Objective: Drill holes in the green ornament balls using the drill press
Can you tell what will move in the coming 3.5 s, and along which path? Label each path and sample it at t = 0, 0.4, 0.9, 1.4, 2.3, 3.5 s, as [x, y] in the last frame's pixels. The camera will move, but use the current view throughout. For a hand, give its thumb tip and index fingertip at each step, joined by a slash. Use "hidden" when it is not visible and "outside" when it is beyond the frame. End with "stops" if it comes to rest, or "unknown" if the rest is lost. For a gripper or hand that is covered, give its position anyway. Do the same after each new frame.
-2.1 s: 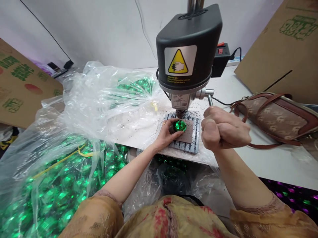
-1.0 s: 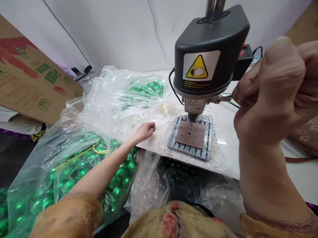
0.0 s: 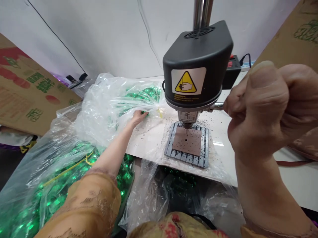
green faceted ornament ball: [145, 112] [164, 125] [182, 132] [187, 137] stops
drill press feed lever: [222, 106] [220, 108] [225, 109] [225, 110] [222, 112] [226, 114]
left hand: [147, 111]/[147, 111] [162, 123]/[163, 119] [183, 133]/[181, 125] [189, 144]/[185, 130] [191, 143]/[186, 131] [192, 142]/[185, 132]
right hand: [257, 68]/[253, 118] [256, 68]/[256, 119] [257, 76]/[257, 118] [256, 79]/[257, 121] [234, 121]/[247, 147] [252, 78]/[249, 120]

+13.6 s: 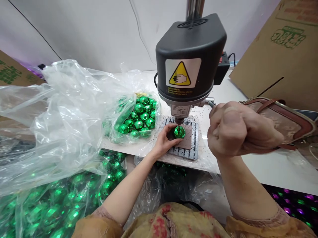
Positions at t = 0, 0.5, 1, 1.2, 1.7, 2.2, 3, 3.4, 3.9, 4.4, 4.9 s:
green faceted ornament ball: [179, 132] [179, 132] [179, 133] [169, 152] hidden hidden hidden hidden hidden hidden hidden
green faceted ornament ball: hidden hidden hidden hidden hidden [142, 124] [171, 130] [174, 128] [179, 132] stops
drill press feed lever: [211, 104] [211, 108] [212, 108] [213, 107] [210, 106] [212, 106] [222, 103] [223, 102] [222, 103] [216, 105] [212, 109]
left hand: [183, 140]/[178, 126] [183, 140]/[177, 126] [182, 139]/[176, 127] [176, 158]/[169, 145] [155, 153]/[160, 148] [143, 126]/[145, 121] [171, 122]/[172, 123] [177, 130]/[174, 120] [183, 139]/[179, 125] stops
right hand: [222, 113]/[230, 137] [210, 127]/[227, 147] unknown

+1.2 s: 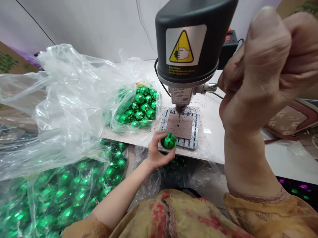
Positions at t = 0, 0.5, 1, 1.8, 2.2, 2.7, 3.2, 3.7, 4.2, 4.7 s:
green faceted ornament ball: hidden hidden [142, 115] [171, 120] [174, 119] [179, 123] [179, 122] [179, 123] [175, 135] hidden
drill press feed lever: [215, 87] [211, 86] [214, 85] [225, 80] [225, 79] [225, 79] [218, 86] [214, 93] [216, 84] [214, 85]
left hand: [175, 147]/[169, 135] [155, 143]/[159, 138] [143, 117]/[145, 112] [171, 111]/[172, 113] [177, 120]/[174, 110] [183, 129]/[179, 116] [183, 128]/[179, 117] [183, 130]/[177, 117] [181, 142]/[175, 129] unknown

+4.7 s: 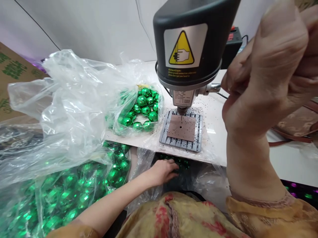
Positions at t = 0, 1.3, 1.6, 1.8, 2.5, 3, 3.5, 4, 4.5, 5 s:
green faceted ornament ball: [153, 117] [182, 119] [186, 119] [189, 121] [184, 122] [182, 123] [181, 126] [178, 164] hidden hidden
green faceted ornament ball: [147, 126] [147, 126] [147, 126] [147, 126] [147, 126] [147, 126] [147, 126] [147, 126] [152, 124] [176, 119]
drill press feed lever: [218, 87] [228, 81] [229, 81] [228, 80] [220, 90] [218, 95] [219, 87] [220, 87] [221, 87] [224, 85]

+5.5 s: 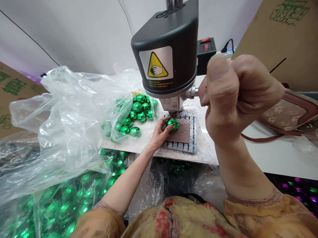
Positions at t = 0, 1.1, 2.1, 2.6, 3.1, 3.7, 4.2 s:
green faceted ornament ball: [172, 124] [177, 127] [181, 151] hidden hidden hidden hidden
green faceted ornament ball: hidden hidden hidden hidden hidden [142, 115] [169, 123]
drill press feed lever: [197, 91] [196, 92] [237, 94] [237, 91] [237, 89] [200, 90] [202, 93]
left hand: [172, 124]/[171, 118] [182, 133]/[175, 121] [176, 153]/[175, 143] unknown
right hand: [212, 60]/[221, 105] [208, 69]/[219, 106] [212, 64]/[220, 104] unknown

